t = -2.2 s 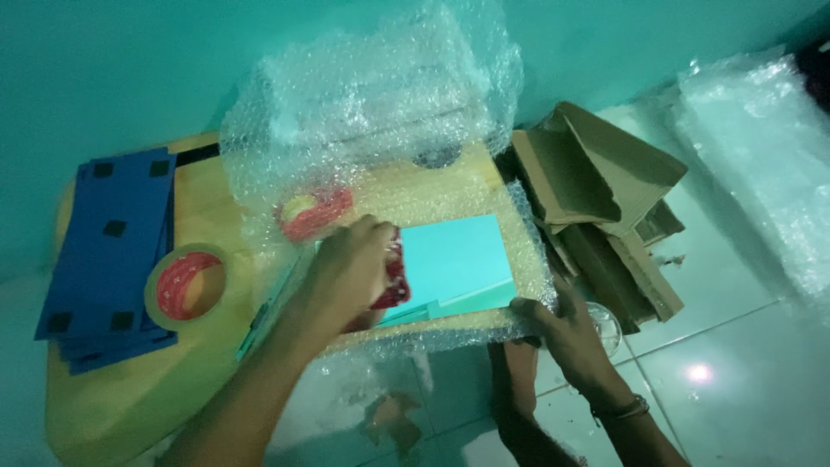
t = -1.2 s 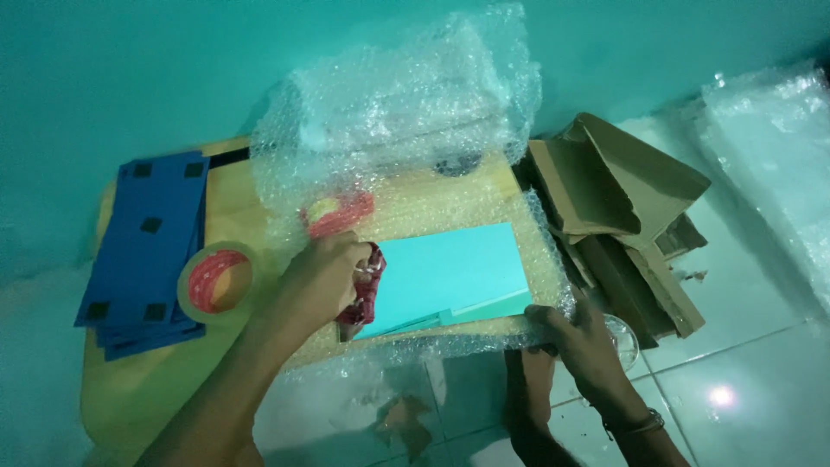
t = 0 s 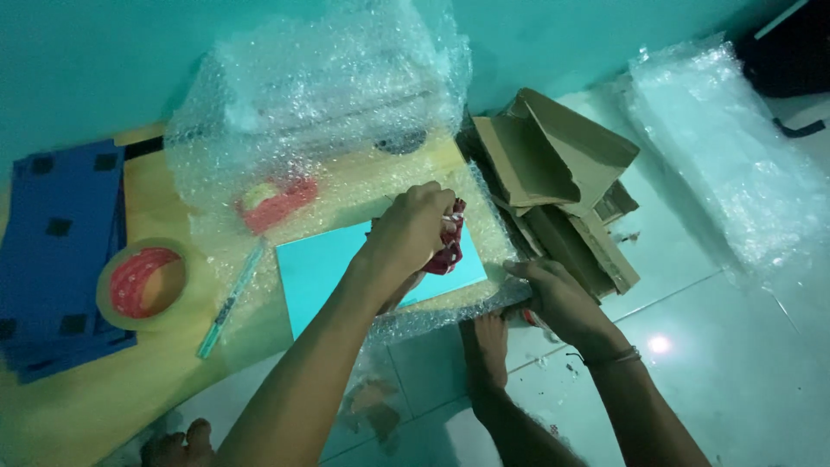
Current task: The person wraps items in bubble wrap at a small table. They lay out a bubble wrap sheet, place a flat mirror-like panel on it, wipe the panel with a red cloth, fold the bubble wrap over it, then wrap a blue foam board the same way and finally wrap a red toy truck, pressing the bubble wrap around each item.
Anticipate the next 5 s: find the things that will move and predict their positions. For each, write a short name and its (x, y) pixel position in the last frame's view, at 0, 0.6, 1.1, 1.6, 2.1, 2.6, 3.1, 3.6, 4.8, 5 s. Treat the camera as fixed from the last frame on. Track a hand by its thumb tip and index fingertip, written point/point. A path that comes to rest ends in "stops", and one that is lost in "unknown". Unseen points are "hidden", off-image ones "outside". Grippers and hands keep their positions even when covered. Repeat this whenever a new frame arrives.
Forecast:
red plaid cloth: (444, 244) (407, 305) (325, 284) (440, 244) (482, 267) (415, 315) (331, 318) (369, 271) (409, 312) (366, 317)
left hand: (455, 225)/(447, 222) (400, 292)/(407, 299) (317, 269)/(319, 268) (426, 233)/(429, 211) (492, 256)/(495, 244) (417, 301)/(430, 280) (337, 309)/(331, 293) (359, 251)/(362, 245) (417, 297)/(409, 295) (360, 305)/(366, 296)
right hand: (515, 262)/(520, 260) (496, 276)/(504, 286) (504, 279)/(508, 283) (508, 275)/(514, 280) (503, 280)/(513, 291) (511, 287)/(514, 288) (511, 289)/(515, 284) (506, 285)/(528, 277) (508, 284)/(518, 282) (512, 287)/(514, 284)

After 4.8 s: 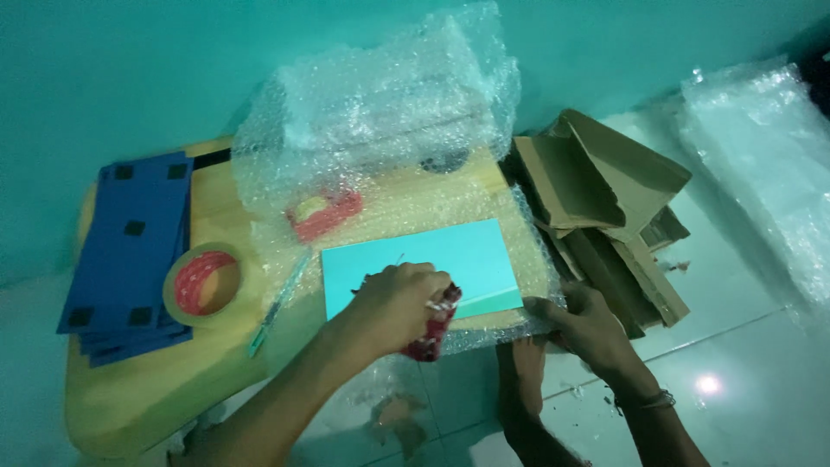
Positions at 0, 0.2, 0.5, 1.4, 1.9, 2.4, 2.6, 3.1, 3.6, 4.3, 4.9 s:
red plaid cloth: (434, 323) (392, 325) (368, 285) (341, 301) (417, 283) (476, 244) (469, 221) (401, 251) (343, 304) (470, 262) (370, 259)
left hand: (442, 308)/(435, 306) (386, 313)/(393, 304) (365, 276)/(365, 271) (331, 352)/(366, 340) (420, 323)/(442, 323) (492, 282)/(508, 285) (489, 258)/(500, 257) (398, 290)/(412, 294) (343, 355)/(359, 358) (484, 301)/(500, 310) (364, 291)/(370, 293)
right hand: (535, 301)/(545, 300) (538, 305)/(541, 302) (541, 305)/(539, 301) (539, 310)/(539, 311) (540, 308)/(545, 300) (541, 308)/(539, 310) (536, 308)/(538, 307) (535, 312)/(541, 308) (535, 313)/(533, 313) (537, 310)/(543, 308) (533, 312)/(535, 301)

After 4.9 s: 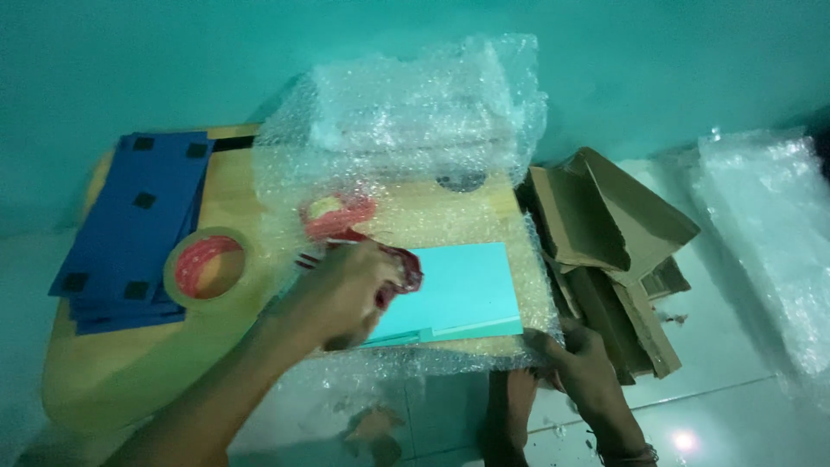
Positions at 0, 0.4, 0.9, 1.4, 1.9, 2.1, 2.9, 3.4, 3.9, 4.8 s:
red plaid cloth: (386, 263) (351, 298) (431, 306) (509, 277) (487, 272) (462, 285) (363, 281) (436, 263) (434, 242) (456, 285)
left hand: (376, 294)/(382, 297) (336, 338)/(337, 346) (410, 337)/(421, 342) (489, 287)/(505, 294) (494, 304)/(509, 311) (465, 332)/(484, 338) (347, 297)/(348, 301) (428, 276)/(431, 284) (487, 262)/(490, 266) (467, 342)/(478, 346)

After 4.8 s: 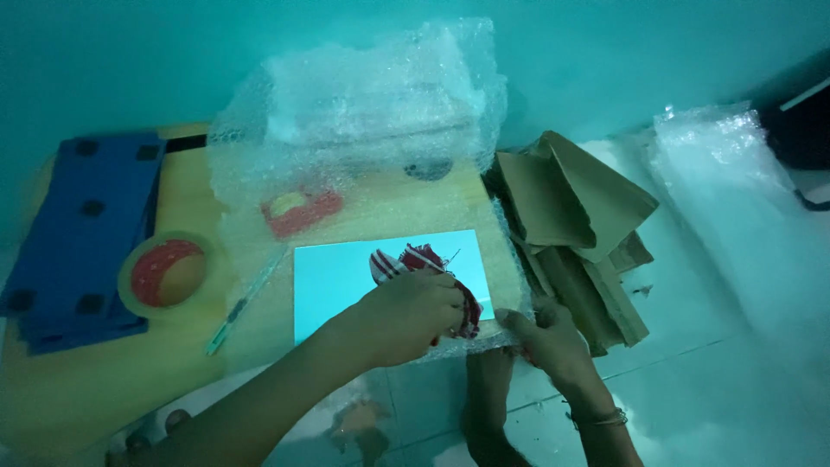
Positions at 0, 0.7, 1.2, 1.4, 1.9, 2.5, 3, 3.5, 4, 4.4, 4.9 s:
red plaid cloth: (425, 272) (309, 287) (284, 251) (254, 258) (374, 265) (409, 259) (311, 287) (322, 258) (344, 239) (410, 231) (437, 262)
left hand: (439, 328)/(451, 331) (316, 349)/(305, 352) (318, 284)/(317, 281) (333, 274)/(328, 261) (441, 257)/(445, 257) (444, 316)/(445, 330) (307, 357)/(313, 352) (313, 268)/(330, 258) (414, 252)/(417, 251) (483, 240)/(480, 243) (475, 309)/(486, 315)

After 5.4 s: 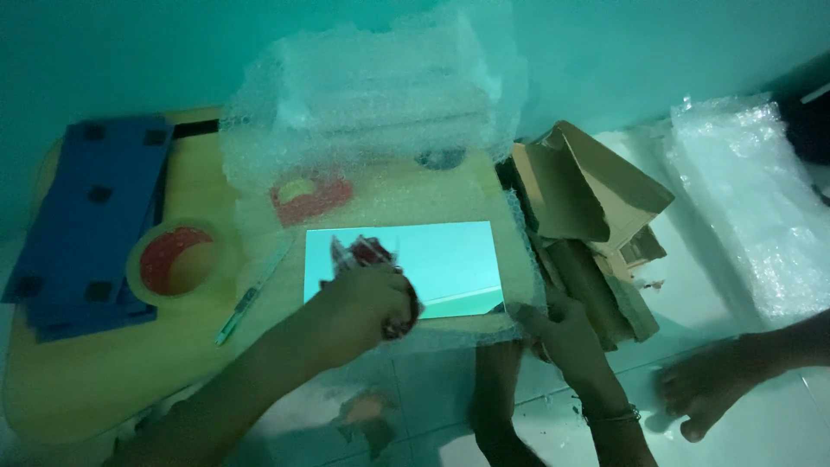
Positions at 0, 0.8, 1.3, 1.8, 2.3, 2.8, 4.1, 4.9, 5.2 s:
red plaid cloth: (375, 267) (337, 245) (378, 238) (442, 255) (371, 277) (269, 290) (425, 243) outside outside
left hand: (392, 330)/(398, 329) (336, 250)/(339, 253) (444, 245)/(448, 243) (501, 289)/(506, 291) (392, 317)/(414, 322) (303, 321)/(304, 331) (492, 275)/(489, 283) (90, 388)/(88, 391) (85, 350)/(89, 349)
right hand: (519, 309)/(513, 310) (520, 309)/(519, 315) (515, 308)/(518, 306) (517, 306)/(518, 309) (521, 312)/(517, 309) (517, 313)/(515, 312) (513, 312)/(513, 317) (551, 318)/(559, 314) (473, 370)/(486, 328)

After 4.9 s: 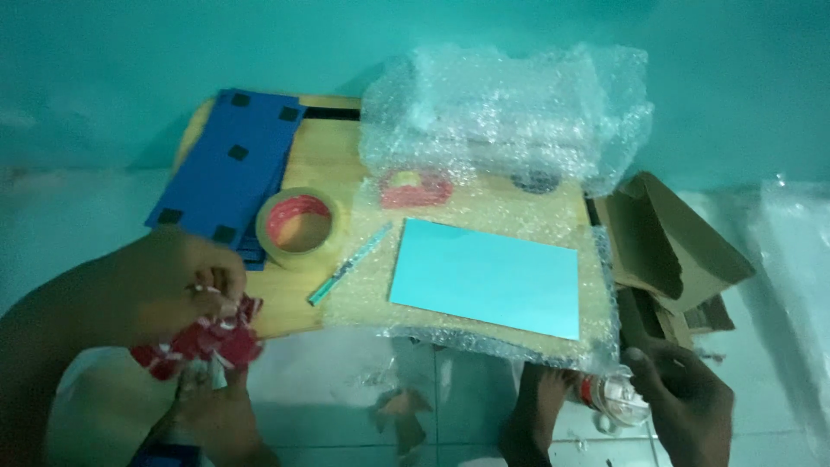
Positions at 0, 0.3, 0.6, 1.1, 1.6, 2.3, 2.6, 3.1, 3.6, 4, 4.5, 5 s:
red plaid cloth: (205, 340) (195, 320) (212, 294) stops
rectangular mirror panel: (486, 276) (486, 276) (486, 276) (477, 274) (476, 273) (476, 274) (477, 274) (481, 277) (486, 279) (489, 275) (530, 225) (545, 258)
left hand: (218, 316)/(217, 319) (209, 283)/(211, 283) (245, 255)/(250, 252) (438, 316)/(455, 254) (427, 320)/(460, 228) (429, 319)/(458, 235) (428, 315)/(455, 241) (435, 315)/(459, 241) (436, 318)/(467, 227) (433, 311)/(475, 219) (456, 213)/(514, 170) (469, 213)/(527, 239)
right hand: (629, 355)/(635, 353) (537, 387)/(559, 349) (511, 370)/(514, 346) (513, 367)/(507, 348) (514, 364)/(509, 349) (525, 365)/(511, 355) (548, 344)/(541, 262) (556, 345)/(529, 233) (555, 350)/(540, 232) (555, 343)/(547, 224) (709, 160)/(603, 194) (646, 261)/(563, 245)

